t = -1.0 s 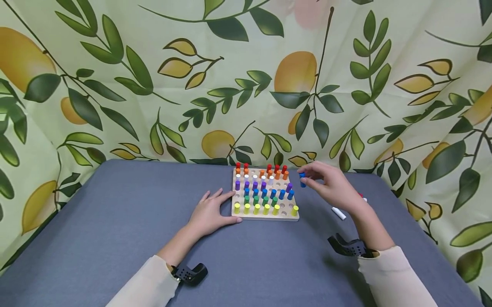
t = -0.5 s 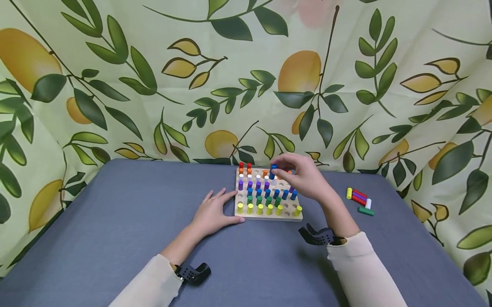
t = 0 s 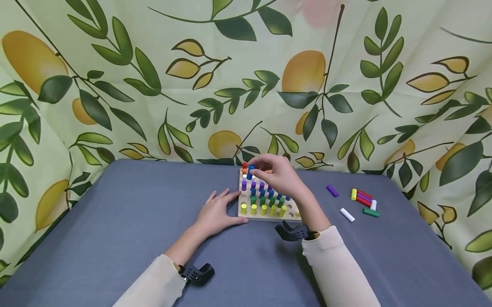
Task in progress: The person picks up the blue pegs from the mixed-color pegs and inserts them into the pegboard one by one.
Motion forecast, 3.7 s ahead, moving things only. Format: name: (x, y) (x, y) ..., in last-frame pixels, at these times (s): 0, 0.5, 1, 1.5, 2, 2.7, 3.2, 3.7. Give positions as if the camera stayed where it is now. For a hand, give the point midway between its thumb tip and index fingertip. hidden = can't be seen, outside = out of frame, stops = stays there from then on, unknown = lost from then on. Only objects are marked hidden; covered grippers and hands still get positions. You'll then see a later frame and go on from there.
blue cylindrical peg: (251, 172) (243, 183) (243, 192) stops
right hand: (251, 170) (243, 178) (243, 188) (243, 190) (244, 191) (244, 192) (268, 196) (305, 201)

